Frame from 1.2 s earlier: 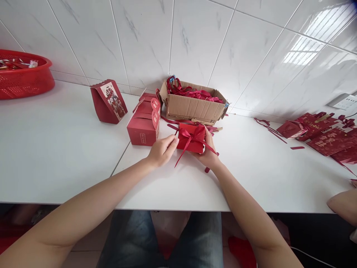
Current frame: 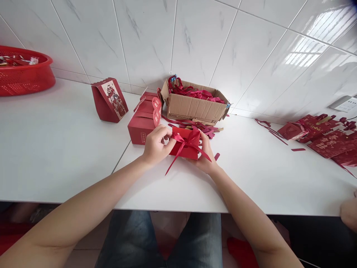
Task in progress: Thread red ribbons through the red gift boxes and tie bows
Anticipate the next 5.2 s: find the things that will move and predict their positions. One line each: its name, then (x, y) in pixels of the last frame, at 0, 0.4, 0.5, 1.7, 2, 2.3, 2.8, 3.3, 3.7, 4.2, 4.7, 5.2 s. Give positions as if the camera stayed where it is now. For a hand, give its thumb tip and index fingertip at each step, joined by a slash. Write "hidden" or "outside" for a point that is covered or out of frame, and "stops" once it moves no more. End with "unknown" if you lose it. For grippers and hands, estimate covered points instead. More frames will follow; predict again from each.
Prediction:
bright red gift box with ribbon bow: (184, 143) (183, 144) (183, 144) (241, 136) (240, 136) (241, 131) (307, 156) stops
red gift box with rounded flaps: (143, 126) (143, 126) (143, 126) (143, 126) (143, 126) (132, 126) (142, 124) (160, 136) (181, 148) (179, 142) (178, 137) (176, 136)
left hand: (176, 136)/(169, 142) (176, 135)/(170, 140) (175, 135)/(170, 140) (178, 137)/(177, 135) (177, 137)/(176, 133) (165, 127)/(162, 119) (152, 122)/(137, 109) (169, 134)/(163, 123) (183, 153)/(175, 126) (172, 130)/(162, 119) (180, 137)/(176, 120) (179, 138)/(176, 121)
right hand: (183, 158)/(197, 129) (183, 159)/(197, 130) (183, 159)/(197, 130) (231, 137)/(256, 139) (237, 136)/(257, 136) (234, 139)/(239, 137) (222, 140)/(225, 137) (211, 136)/(214, 132) (200, 143)/(196, 131) (191, 147)/(195, 139) (195, 127)/(193, 131) (212, 101)/(212, 101)

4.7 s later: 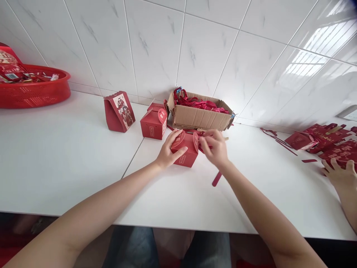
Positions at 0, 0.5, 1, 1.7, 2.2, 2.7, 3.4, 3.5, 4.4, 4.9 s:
red gift box with rounded flaps: (186, 148) (185, 148) (185, 149) (187, 148) (190, 158) (192, 160) (194, 161) (194, 161) (197, 165) (204, 180)
red satin ribbon: hidden (220, 110) (244, 121) (217, 139) (215, 136) (212, 138) (212, 139) (213, 140) (210, 140) (217, 144)
left hand: (187, 148)/(183, 131) (186, 148)/(183, 132) (187, 148)/(184, 131) (187, 148)/(184, 132) (188, 156)/(191, 139) (190, 160)/(193, 140) (193, 166)/(194, 142) (193, 167)/(195, 143) (195, 175)/(199, 147) (199, 191)/(207, 159)
right hand: (202, 138)/(200, 141) (217, 111)/(217, 111) (245, 128)/(249, 122) (223, 163)/(214, 159) (219, 153)/(221, 164) (215, 155)/(221, 169) (213, 158)/(220, 173) (213, 159)/(219, 174) (208, 165)/(219, 166) (214, 181)/(211, 167)

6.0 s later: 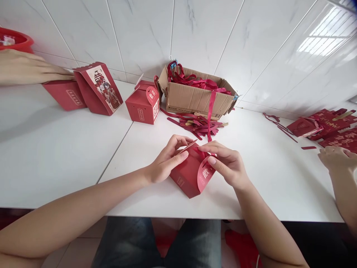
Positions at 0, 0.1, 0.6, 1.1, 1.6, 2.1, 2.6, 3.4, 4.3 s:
red satin ribbon: (209, 132) (209, 133) (208, 133) (201, 137) (205, 148) (217, 158) (241, 179) (207, 174) (206, 176)
left hand: (188, 152)/(189, 150) (188, 153)/(189, 150) (186, 151)/(191, 150) (187, 157)/(191, 152) (190, 157)/(183, 154) (183, 155)/(171, 161) (184, 146)/(177, 148) (179, 140)/(173, 144) (181, 141)/(176, 141)
right hand: (207, 160)/(200, 149) (207, 160)/(200, 148) (209, 161)/(200, 148) (206, 162)/(197, 150) (214, 149)/(205, 146) unknown

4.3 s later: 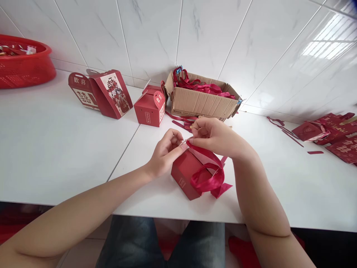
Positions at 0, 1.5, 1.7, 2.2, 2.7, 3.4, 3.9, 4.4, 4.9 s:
red gift box with rounded flaps: (194, 172) (194, 173) (195, 174) (196, 174) (196, 174) (196, 148) (195, 145) (201, 147) (194, 145)
red satin ribbon: (212, 177) (215, 176) (216, 176) (204, 165) (194, 136) (215, 125) (219, 123) (230, 124) (229, 114)
left hand: (188, 143)/(182, 143) (187, 142)/(181, 151) (188, 142)/(182, 151) (173, 126)/(165, 134) (180, 158)/(176, 142) (178, 135)/(176, 121) (173, 135)/(167, 134) (174, 102)/(181, 84) (211, 68)/(211, 56)
right hand: (193, 143)/(200, 140) (194, 143)/(199, 142) (193, 143)/(199, 141) (190, 131)/(201, 136) (188, 123)/(189, 131) (220, 105)/(216, 117) (234, 96)/(235, 104) (266, 84)/(259, 89) (255, 74)/(246, 75)

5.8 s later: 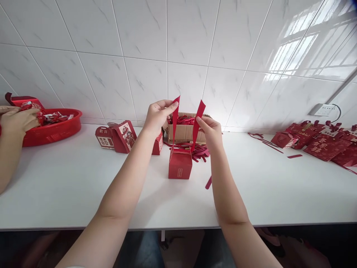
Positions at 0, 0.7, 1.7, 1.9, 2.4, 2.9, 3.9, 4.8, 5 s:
red satin ribbon: (194, 138) (193, 133) (191, 122) (191, 123) (196, 124) (189, 127) (187, 153) stops
left hand: (180, 103)/(177, 106) (192, 104)/(189, 106) (200, 108)/(189, 109) (199, 108)/(189, 111) (195, 125)/(191, 124) (181, 115)/(183, 124) unknown
right hand: (197, 117)/(194, 118) (196, 115)/(192, 118) (193, 116)/(188, 119) (194, 115)/(188, 120) (196, 116)/(190, 115) (193, 128)/(189, 129) (222, 162)/(222, 166) (192, 156)/(189, 152) (190, 161)/(188, 157)

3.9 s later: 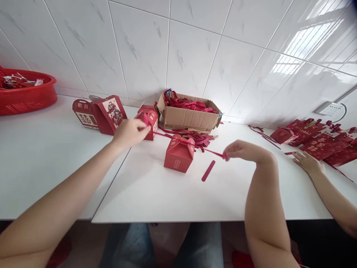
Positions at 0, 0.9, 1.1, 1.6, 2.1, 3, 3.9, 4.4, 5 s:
red gift box with rounded flaps: (179, 154) (178, 157) (178, 156) (179, 162) (180, 164) (178, 168) (180, 167) stops
red satin ribbon: (184, 141) (181, 143) (182, 143) (182, 150) (182, 151) (185, 158) (194, 154) (195, 154) (192, 156)
right hand: (224, 155)/(223, 159) (190, 146)/(188, 141) (188, 151)/(186, 146) (188, 151)/(186, 151) (189, 152)/(192, 155) (196, 148)/(196, 163) (202, 155)/(196, 156) (194, 150)/(189, 149) (187, 152)/(185, 153)

